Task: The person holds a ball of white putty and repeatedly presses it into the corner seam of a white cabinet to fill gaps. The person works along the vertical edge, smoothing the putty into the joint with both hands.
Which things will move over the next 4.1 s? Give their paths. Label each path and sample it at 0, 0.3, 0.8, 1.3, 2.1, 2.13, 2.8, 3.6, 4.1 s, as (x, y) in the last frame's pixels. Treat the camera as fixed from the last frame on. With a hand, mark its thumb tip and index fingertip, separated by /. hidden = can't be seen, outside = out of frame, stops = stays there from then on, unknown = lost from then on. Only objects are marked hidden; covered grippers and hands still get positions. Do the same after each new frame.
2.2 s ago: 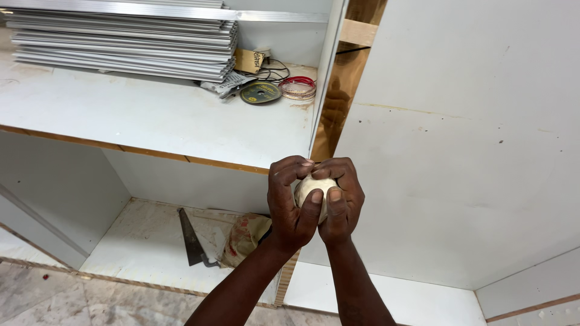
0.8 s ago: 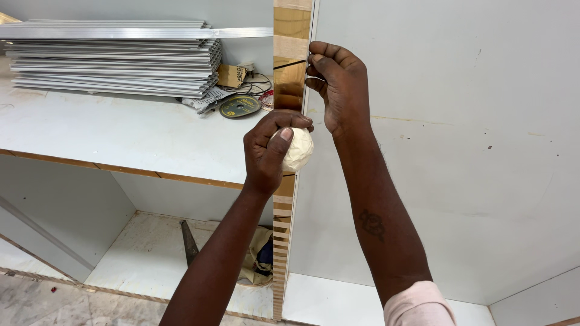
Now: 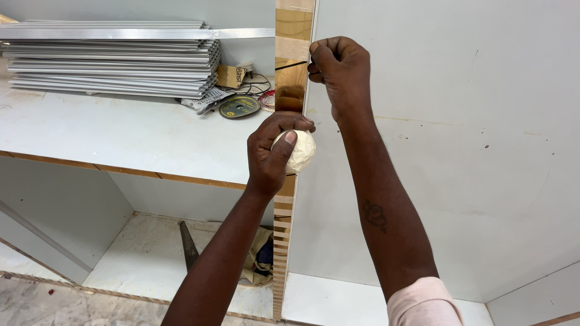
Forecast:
cream ball of wadded tape: (295, 151) (294, 151) (284, 151) (245, 157) (229, 162) (227, 163) (197, 153) (206, 158) (215, 175)
strip of masking tape: (294, 48) (296, 45) (275, 45) (215, 54) (89, 65) (73, 66) (137, 138) (176, 165) (188, 176)
left hand: (292, 133)/(305, 128) (290, 134)/(304, 128) (282, 136)/(297, 128) (223, 129)/(251, 132) (202, 145)/(240, 142) (198, 144)/(239, 141) (157, 164)/(218, 133) (183, 142)/(210, 133) (197, 149)/(224, 153)
right hand: (315, 44)/(313, 52) (335, 46)/(331, 48) (315, 44)/(311, 52) (297, 81)/(301, 92) (170, 97)/(189, 75) (165, 99)/(184, 79) (208, 167)/(218, 151) (246, 181)/(256, 188) (245, 188)/(247, 192)

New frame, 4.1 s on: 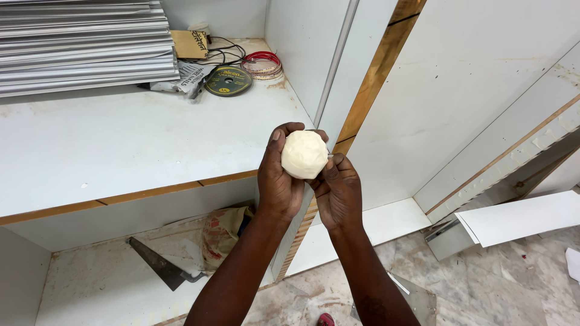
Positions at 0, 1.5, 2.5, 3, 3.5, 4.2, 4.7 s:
cream ball of wadded tape: (304, 155) (373, 194) (416, 100) (411, 99) stops
left hand: (275, 131)/(300, 128) (353, 184)/(360, 180) (407, 66)/(417, 83) (394, 53)/(410, 79) (393, 57)/(408, 80) (389, 60)/(406, 80) (394, 59)/(406, 81)
right hand: (333, 159)/(327, 164) (405, 183)/(379, 153) outside outside outside outside outside

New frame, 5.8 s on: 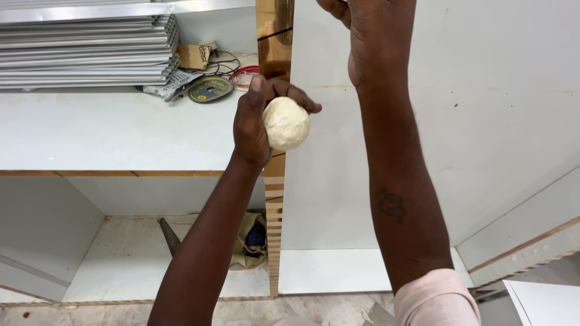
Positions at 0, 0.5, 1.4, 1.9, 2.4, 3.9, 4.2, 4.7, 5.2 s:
cream ball of wadded tape: (285, 123) (221, 120) (182, 144) (182, 139) (190, 152) (227, 164) (234, 144) (248, 5) outside
strip of masking tape: outside (155, 8) (94, 130) (152, 152) (183, 165) hidden hidden hidden hidden
left hand: (250, 79)/(298, 101) (185, 99)/(216, 95) (128, 139)/(195, 115) (154, 130)/(178, 111) (158, 135)/(184, 126) (210, 138)/(238, 139) (210, 109)/(250, 115) (273, 22)/outside outside
right hand: outside/(342, 7) (202, 10)/(215, 17) (181, 123)/(181, 129) (222, 156)/(220, 163) (243, 164)/(247, 169) (225, 199)/(248, 157) (239, 160)/(261, 141) outside outside

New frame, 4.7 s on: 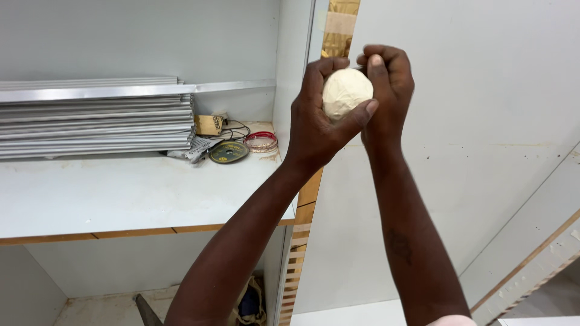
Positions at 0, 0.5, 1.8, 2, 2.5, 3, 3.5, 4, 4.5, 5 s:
cream ball of wadded tape: (347, 94) (339, 66) (338, 66) (337, 67) (339, 67) (331, 69) (328, 71) (320, 97) (325, 112) (278, 134)
strip of masking tape: (340, 23) (340, 23) (340, 23) (340, 23) (339, 24) (343, 25) (356, 29) (327, 33) (165, 77) outside
left hand: (371, 105)/(342, 65) (328, 54)/(335, 40) (325, 54)/(330, 40) (322, 56)/(330, 41) (327, 56)/(331, 43) (318, 61)/(322, 46) (315, 61)/(321, 44) (319, 87)/(316, 65) (291, 104)/(310, 99) (208, 145)/(220, 124)
right hand: (378, 57)/(368, 52) (355, 33)/(343, 24) (342, 30)/(333, 31) (345, 25)/(338, 33) (337, 24)/(333, 37) (342, 23)/(334, 26) (367, 23)/(361, 32) (350, 37)/(347, 49) (266, 25)/(276, 43) (28, 97)/(27, 92)

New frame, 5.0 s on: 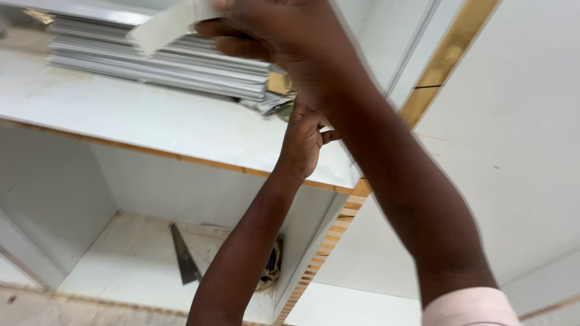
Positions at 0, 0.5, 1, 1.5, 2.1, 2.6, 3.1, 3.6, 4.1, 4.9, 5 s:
cream ball of wadded tape: (387, 102) (329, 114) (350, 119) (343, 115) (368, 120) (370, 147) (373, 144) (404, 148) (468, 128) (505, 65) (504, 65)
strip of masking tape: (169, 24) (336, 76) (373, 104) (374, 110) (388, 130) hidden hidden hidden hidden hidden hidden
left hand: (317, 96)/(326, 79) (309, 122)/(325, 92) (339, 103)/(351, 96) (329, 99)/(340, 87) (353, 109)/(349, 85) (361, 124)/(367, 99) (368, 138)/(370, 125) (389, 129)/(397, 123) (462, 86)/(479, 110) outside/(514, 37) outside/(514, 38)
right hand: (228, 3)/outside (395, 71)/(382, 77) (426, 102)/(417, 110) (430, 113)/(421, 119) (425, 144)/(402, 138) (392, 158)/(381, 150) (372, 168)/(392, 158) (395, 170)/(419, 142) (500, 133)/(495, 125) outside outside

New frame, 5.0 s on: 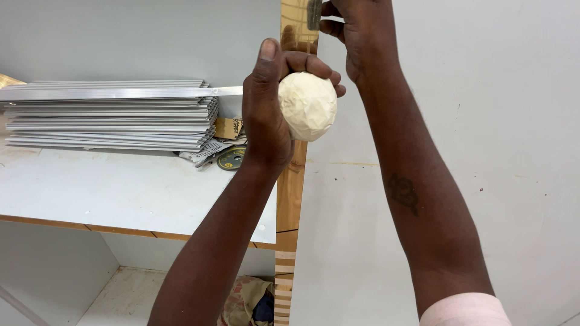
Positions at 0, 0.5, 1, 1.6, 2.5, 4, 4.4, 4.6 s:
cream ball of wadded tape: (306, 106) (300, 106) (290, 112) (288, 112) (287, 121) (232, 98) (218, 93) (191, 93)
left hand: (264, 41)/(321, 72) (252, 43)/(316, 75) (240, 42)/(309, 77) (238, 50)/(307, 80) (240, 64)/(306, 90) (189, 72)/(254, 62) (162, 65)/(243, 58) (129, 73)/(219, 55)

